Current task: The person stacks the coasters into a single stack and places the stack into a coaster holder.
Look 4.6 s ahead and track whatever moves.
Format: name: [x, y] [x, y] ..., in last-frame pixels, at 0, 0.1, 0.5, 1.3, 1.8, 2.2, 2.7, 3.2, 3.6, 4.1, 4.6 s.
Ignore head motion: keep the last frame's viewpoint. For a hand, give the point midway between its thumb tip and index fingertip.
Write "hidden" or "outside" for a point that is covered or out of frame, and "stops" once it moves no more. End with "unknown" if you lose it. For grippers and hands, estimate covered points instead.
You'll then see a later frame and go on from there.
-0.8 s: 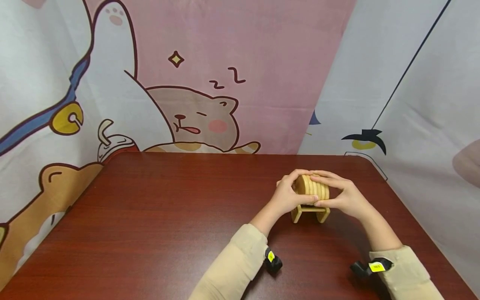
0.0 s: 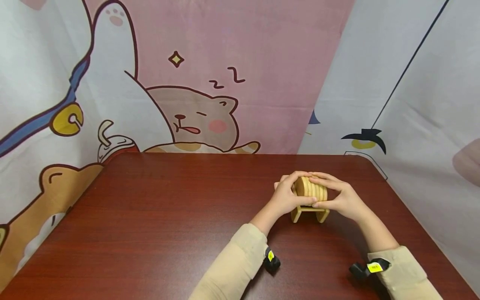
left hand: [320, 187] [320, 187] [320, 189] [318, 192] [316, 189] [312, 185] [312, 183] [309, 180] [305, 181] [294, 186] [270, 190]
right hand: [318, 193] [318, 193] [317, 194] [315, 196] [316, 196] [319, 194] [324, 190] [328, 186] [329, 182] [325, 187] [327, 195]

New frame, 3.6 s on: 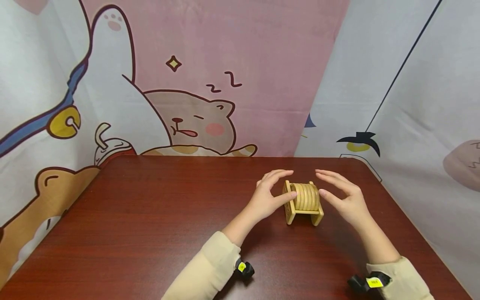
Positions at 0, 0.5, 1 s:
left hand: [300, 183] [290, 188] [266, 192]
right hand: [324, 184] [320, 189] [322, 197]

